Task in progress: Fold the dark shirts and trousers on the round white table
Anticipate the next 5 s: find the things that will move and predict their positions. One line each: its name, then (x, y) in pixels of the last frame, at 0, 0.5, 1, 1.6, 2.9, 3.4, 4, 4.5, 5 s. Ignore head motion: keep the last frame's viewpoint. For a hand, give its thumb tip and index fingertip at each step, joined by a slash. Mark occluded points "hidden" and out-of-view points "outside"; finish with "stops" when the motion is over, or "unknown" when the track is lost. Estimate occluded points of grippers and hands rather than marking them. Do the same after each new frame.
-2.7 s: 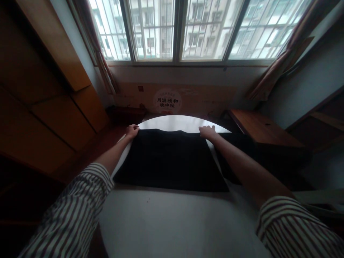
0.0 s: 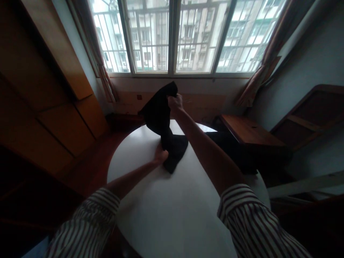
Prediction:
black shirt: (166, 125) (160, 170) (159, 176) (160, 175) (167, 171) (170, 171) (171, 170) (182, 173) (180, 172)
left hand: (165, 150)/(166, 139) (125, 190)/(143, 178) (146, 158)/(149, 152) (150, 150)/(149, 146) (131, 155)/(128, 152) unknown
right hand: (169, 93)/(164, 96) (202, 175)/(203, 165) (184, 159)/(182, 153) (184, 149)/(185, 147) (140, 175)/(137, 170) (154, 162)/(152, 163) (167, 157)/(162, 159) (205, 190)/(210, 172) (204, 185)/(203, 172)

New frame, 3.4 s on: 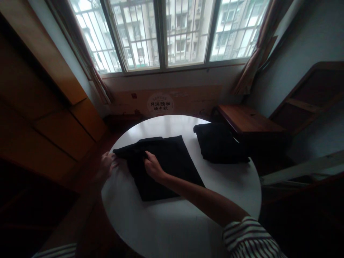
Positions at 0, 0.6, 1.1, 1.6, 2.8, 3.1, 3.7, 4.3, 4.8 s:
black shirt: (162, 166) (164, 165) (176, 167) stops
right hand: (144, 159)/(142, 160) (155, 153)/(151, 156) (195, 182)/(201, 164) (193, 178)/(195, 165) (199, 179)/(197, 170) (190, 182)/(193, 179) (162, 138)/(161, 139) (158, 134)/(157, 134) (180, 138)/(181, 137)

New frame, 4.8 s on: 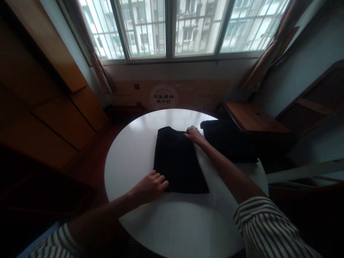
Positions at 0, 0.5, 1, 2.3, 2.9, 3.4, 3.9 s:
black shirt: (178, 162) (178, 162) (178, 161) (177, 162) (176, 162) (180, 154) (177, 150)
left hand: (162, 186)/(162, 188) (171, 195)/(169, 186) (198, 192)/(206, 185) (165, 148)/(158, 139) (162, 155)/(159, 141) (163, 139)/(157, 130) (162, 144)/(157, 136)
right hand: (185, 133)/(186, 133) (178, 131)/(176, 130) (158, 143)/(156, 136) (186, 150)/(188, 149) (191, 154)/(196, 135) (193, 140)/(200, 127) (189, 142)/(198, 130)

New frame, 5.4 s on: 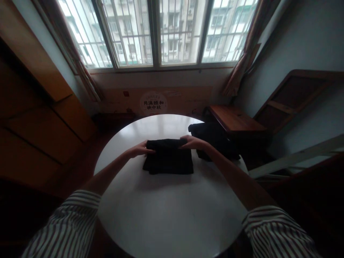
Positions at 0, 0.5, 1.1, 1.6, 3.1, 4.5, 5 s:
black shirt: (168, 156) (205, 134) (216, 139) (209, 139) (210, 137) stops
left hand: (155, 152)/(154, 144) (198, 108)/(197, 104) (220, 130)/(218, 125) (218, 156)/(218, 145) (165, 172)/(163, 149) (165, 171)/(164, 150) (159, 151)/(155, 157)
right hand: (179, 150)/(181, 146) (221, 136)/(225, 135) (232, 135)/(233, 135) (192, 129)/(195, 124) (176, 173)/(176, 149) (175, 171)/(176, 150) (182, 155)/(184, 160)

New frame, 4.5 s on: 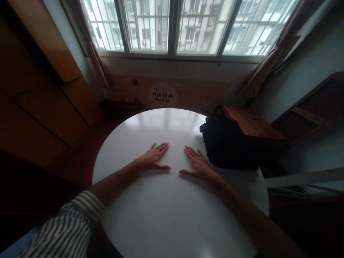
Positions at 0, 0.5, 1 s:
left hand: (169, 170)/(170, 147) (165, 148)/(160, 154) (167, 156)/(158, 161)
right hand: (180, 172)/(183, 149) (191, 156)/(192, 162) (216, 142)/(232, 136)

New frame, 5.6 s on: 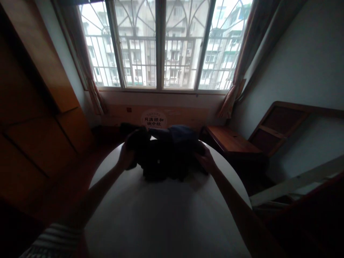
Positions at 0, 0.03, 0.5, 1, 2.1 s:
pile of dark clothes: (166, 153) (165, 154) (169, 164) (164, 164) (147, 163)
right hand: (193, 154)/(193, 144) (191, 161)/(189, 149) (181, 167)/(180, 158) (198, 156)/(199, 150) (157, 181)/(157, 160)

